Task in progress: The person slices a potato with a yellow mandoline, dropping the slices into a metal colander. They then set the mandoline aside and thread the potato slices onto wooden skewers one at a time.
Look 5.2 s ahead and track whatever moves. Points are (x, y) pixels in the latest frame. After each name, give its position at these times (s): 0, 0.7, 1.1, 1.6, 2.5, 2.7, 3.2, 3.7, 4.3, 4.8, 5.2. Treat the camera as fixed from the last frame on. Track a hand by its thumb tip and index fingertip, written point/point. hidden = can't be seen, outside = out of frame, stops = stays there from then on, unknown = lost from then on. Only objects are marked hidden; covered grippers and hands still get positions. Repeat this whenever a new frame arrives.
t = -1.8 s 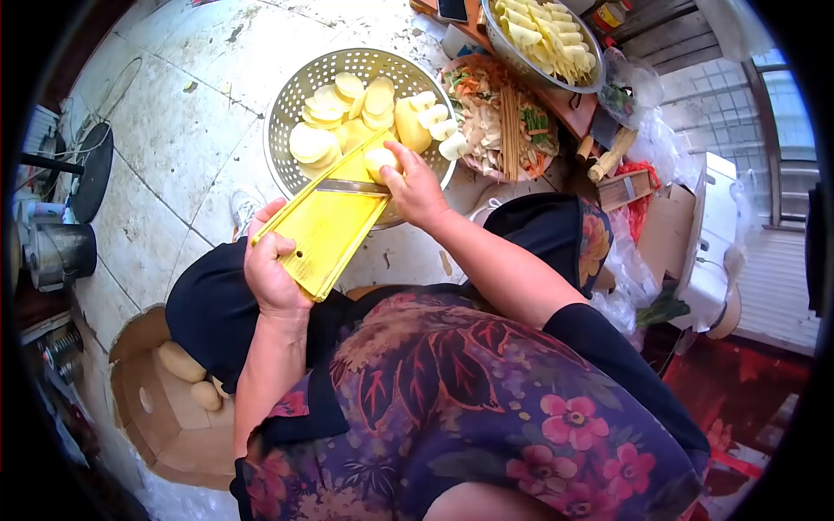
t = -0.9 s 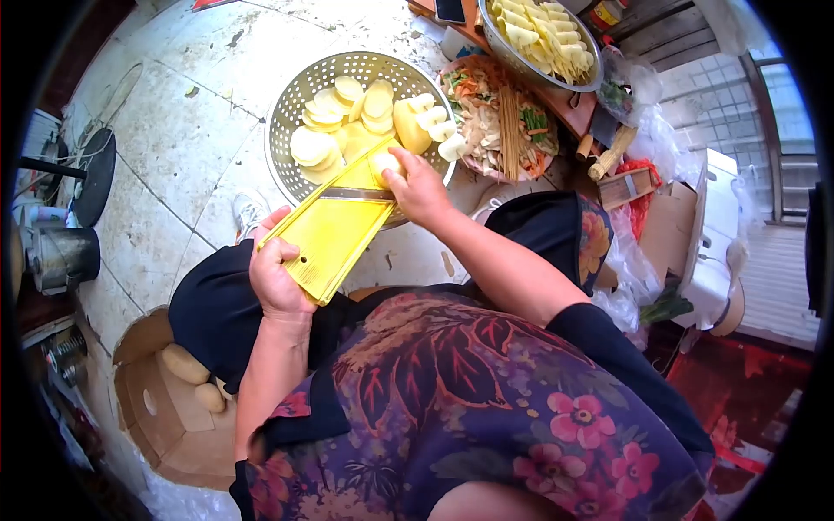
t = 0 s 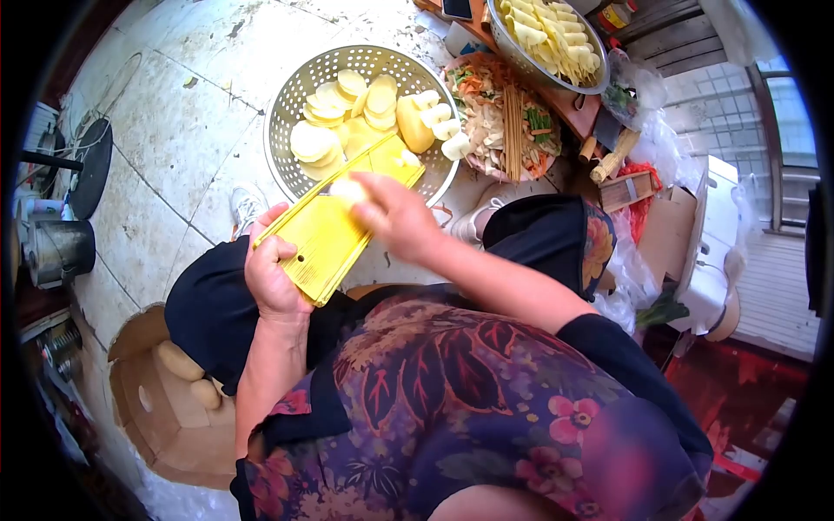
small peeled potato piece: (348, 191) (379, 166) (384, 165) (355, 191) (331, 221) (383, 169) (361, 190) (350, 194) (363, 206) (356, 198) (353, 197)
right hand: (356, 207)/(358, 177) (372, 185)/(375, 162) (379, 177)/(382, 156) (364, 203)/(362, 177) (351, 220)/(343, 190) (388, 174)/(387, 156) (369, 197)/(372, 179) (359, 202)/(363, 189) (375, 169)/(375, 159) (353, 168)/(352, 158) (350, 175)/(347, 162)

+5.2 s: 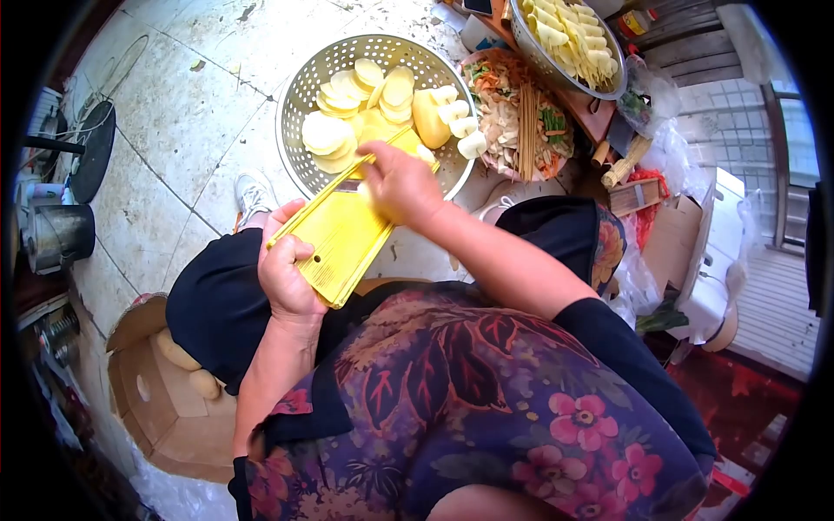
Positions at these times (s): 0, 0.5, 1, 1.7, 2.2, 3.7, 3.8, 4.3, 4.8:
yellow mandoline slicer: (348, 219) (348, 219) (350, 217) (351, 219) (350, 218) (350, 218) (351, 218) (371, 214) (367, 216)
small peeled potato piece: (369, 193) (367, 191) hidden hidden hidden (386, 176) (378, 178) (323, 276) (489, 108)
right hand: (366, 169)/(363, 156) (381, 150)/(380, 143) (342, 152)/(346, 160) (318, 193)/(325, 149) (353, 158)/(356, 135) (404, 167)/(403, 162) (389, 193)/(391, 177) (333, 316)/(325, 278) (523, 109)/(516, 98)

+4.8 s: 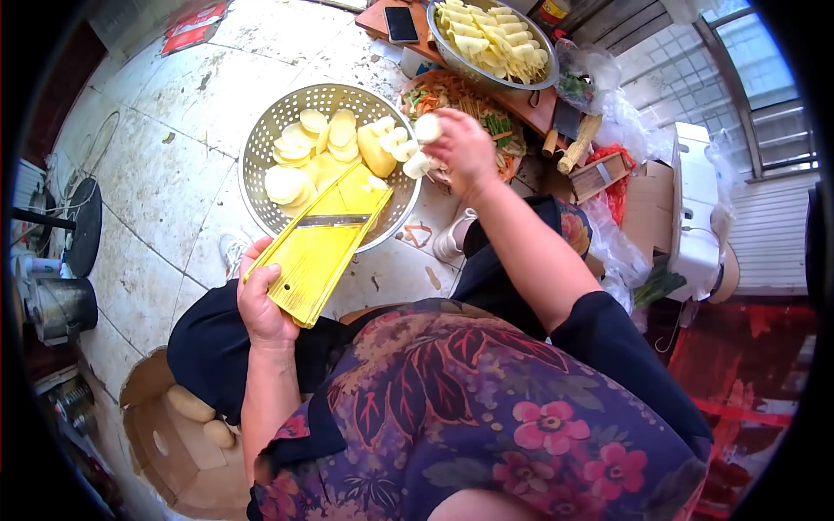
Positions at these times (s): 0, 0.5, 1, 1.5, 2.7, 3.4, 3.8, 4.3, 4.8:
small peeled potato piece: (427, 128) (447, 120) stops
wooden skewer with potato slices: (400, 143) (399, 142) (401, 145) (395, 142) (342, 110) stops
large peeled potato: (375, 151) (375, 151) (375, 151) (375, 151) (374, 148) (383, 167) (400, 199) (395, 205) (397, 198)
right hand: (442, 119)/(438, 110) (394, 174)/(390, 171) (429, 169)/(437, 162) (425, 172)/(427, 175) (376, 157)/(386, 141) (380, 168)/(384, 144) (421, 181)/(381, 191) (410, 186)/(373, 204) (412, 188)/(377, 194)

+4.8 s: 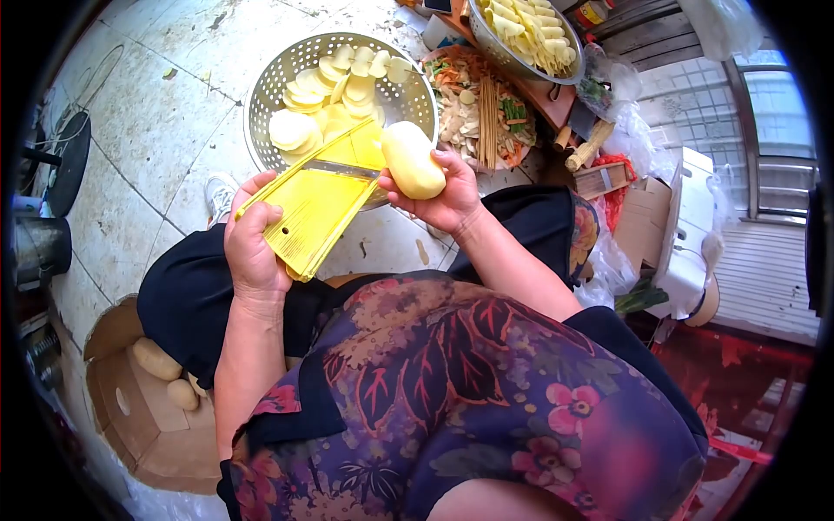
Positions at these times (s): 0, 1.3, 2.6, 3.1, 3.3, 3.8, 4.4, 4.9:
large peeled potato: (413, 160) (395, 148) (376, 154) (378, 144) (349, 188) (353, 185) (373, 152) (348, 191)
right hand: (435, 150)/(393, 151) (399, 164)/(390, 134) (372, 172)/(378, 132) (368, 167)/(376, 127) (350, 207)/(350, 152) (354, 202)/(356, 151) (363, 177)/(372, 135) (348, 216)/(350, 160)

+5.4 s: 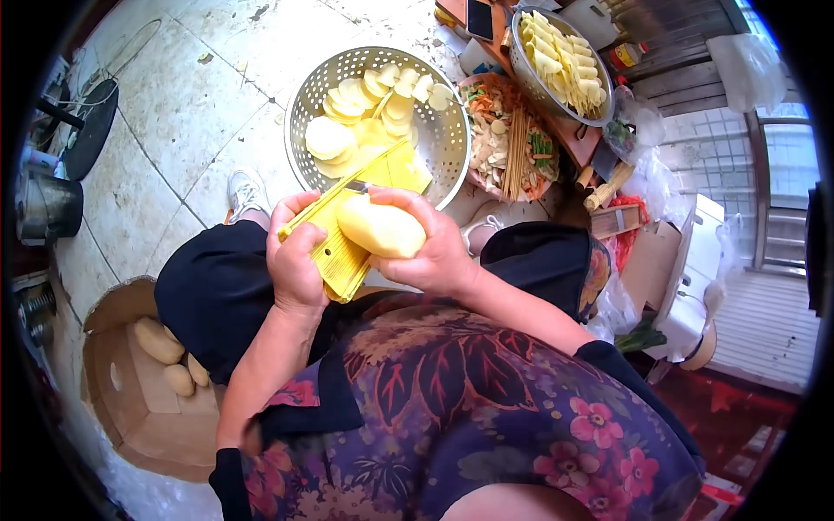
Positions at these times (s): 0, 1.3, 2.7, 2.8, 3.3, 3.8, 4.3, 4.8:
large peeled potato: (380, 227) (415, 176) (408, 174) (405, 179) (408, 174) (409, 175) (402, 179) (394, 181)
right hand: (383, 246)/(385, 189) (404, 199)/(412, 162) (396, 177)/(407, 158) (390, 187)/(400, 166) (398, 181)/(408, 161) (395, 185)/(405, 166) (389, 185)/(399, 166) (384, 188)/(393, 169)

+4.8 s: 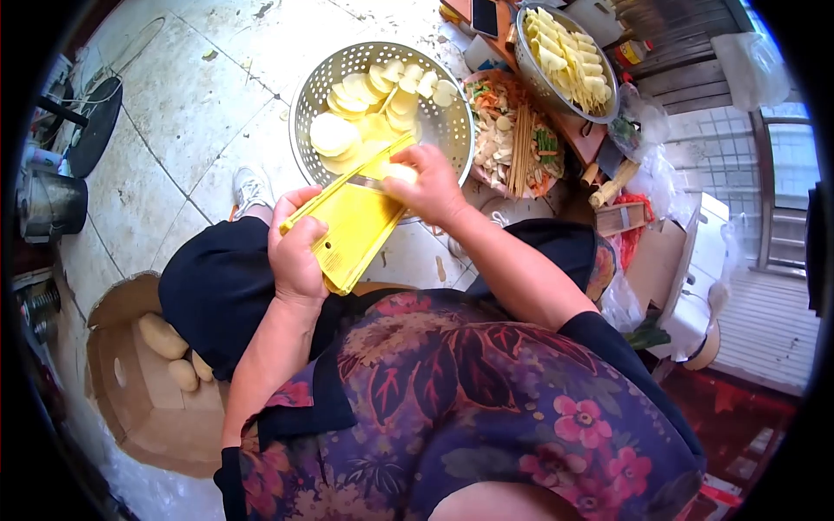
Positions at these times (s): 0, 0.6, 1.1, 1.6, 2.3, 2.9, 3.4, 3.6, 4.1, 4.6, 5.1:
large peeled potato: (399, 176) (367, 221) (368, 216) (365, 214) (398, 177) (403, 163) (402, 163) (382, 194) (392, 180) (401, 163) (407, 164)
left hand: (318, 225)/(320, 192) (318, 223)/(321, 191) (318, 221)/(322, 188) (316, 206)/(319, 183) (322, 183)/(331, 174) stops
right hand: (389, 183)/(398, 164) (361, 219)/(372, 189) (364, 218)/(374, 193) (360, 208)/(373, 188) (393, 165)/(406, 163) (399, 147)/(406, 149) (397, 149)/(405, 152) (378, 176)/(387, 173) (388, 162)/(393, 164) (400, 146)/(403, 151) (401, 149)/(402, 147)

